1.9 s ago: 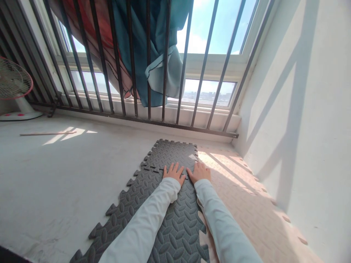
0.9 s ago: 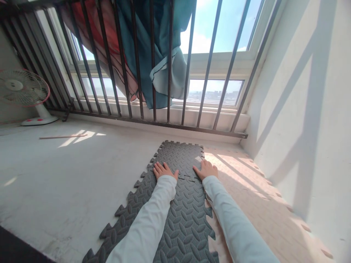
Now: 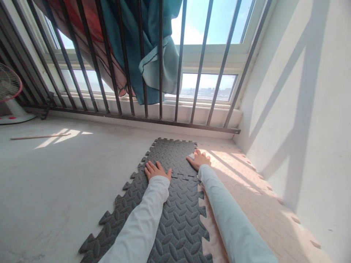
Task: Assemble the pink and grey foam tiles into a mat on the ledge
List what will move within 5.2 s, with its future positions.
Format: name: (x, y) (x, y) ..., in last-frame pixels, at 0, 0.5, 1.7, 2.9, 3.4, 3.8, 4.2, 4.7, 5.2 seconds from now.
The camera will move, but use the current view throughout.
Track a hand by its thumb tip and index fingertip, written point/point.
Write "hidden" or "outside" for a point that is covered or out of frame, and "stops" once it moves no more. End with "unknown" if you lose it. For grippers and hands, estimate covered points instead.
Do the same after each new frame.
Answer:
grey foam tile: (160, 221) (159, 220) (160, 217) (156, 227) (157, 226) (157, 230) (159, 234) stops
left hand: (169, 169)/(156, 162) (160, 165)/(150, 160) (160, 165)/(148, 159) (162, 165)/(153, 159) (175, 169)/(166, 160) unknown

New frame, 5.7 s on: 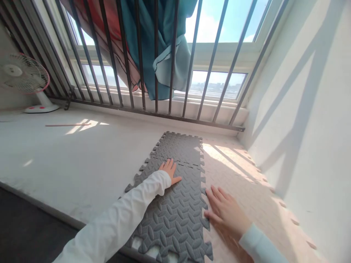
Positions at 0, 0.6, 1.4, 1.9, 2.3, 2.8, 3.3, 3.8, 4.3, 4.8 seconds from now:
left hand: (181, 178)/(176, 164) (195, 178)/(189, 165) (191, 173)/(184, 162) (184, 167)/(174, 158) (182, 168)/(174, 158) (179, 164)/(167, 156) (173, 162)/(160, 155) (173, 163)/(161, 156) (173, 165)/(162, 156) unknown
right hand: (206, 213)/(205, 192) (197, 187)/(200, 175) (196, 175)/(200, 164) (197, 172)/(200, 162) (197, 171)/(200, 162) (197, 170)/(202, 162) (198, 170)/(205, 161) (198, 171)/(204, 162) (202, 179)/(205, 170) (209, 194)/(211, 183)

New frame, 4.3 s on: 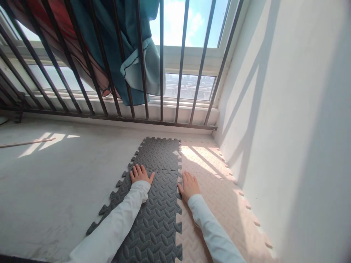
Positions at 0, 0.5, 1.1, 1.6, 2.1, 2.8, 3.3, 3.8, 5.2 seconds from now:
right hand: (179, 183)/(182, 173) (184, 197)/(187, 185) (185, 199)/(188, 187) (186, 198)/(188, 187) (187, 200)/(190, 189) (189, 203)/(193, 191) (172, 187)/(178, 177) (171, 185)/(177, 176) (171, 184)/(177, 174)

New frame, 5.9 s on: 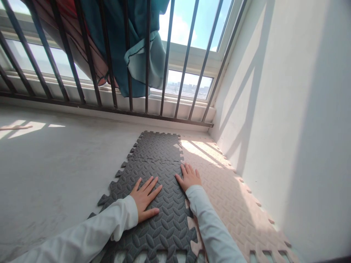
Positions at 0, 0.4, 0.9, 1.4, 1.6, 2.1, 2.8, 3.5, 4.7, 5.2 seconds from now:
left hand: (160, 211)/(162, 187) (149, 226)/(153, 197) (140, 226)/(143, 199) unknown
right hand: (176, 174)/(181, 165) (179, 173)/(182, 166) (186, 237)/(186, 209) (177, 226)/(184, 202) (176, 225)/(183, 201) (178, 225)/(184, 201) (183, 257)/(190, 230) (182, 226)/(188, 202) (206, 224)/(211, 205) (188, 234)/(188, 208)

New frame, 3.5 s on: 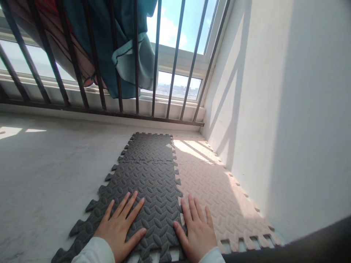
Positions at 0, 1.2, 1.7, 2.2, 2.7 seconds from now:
left hand: (142, 227)/(144, 200) (143, 244)/(140, 209) (171, 245)/(172, 209) (172, 172)/(168, 162) (171, 173)/(168, 162)
right hand: (175, 222)/(182, 199) (199, 218)/(204, 200) (181, 230)/(181, 205) stops

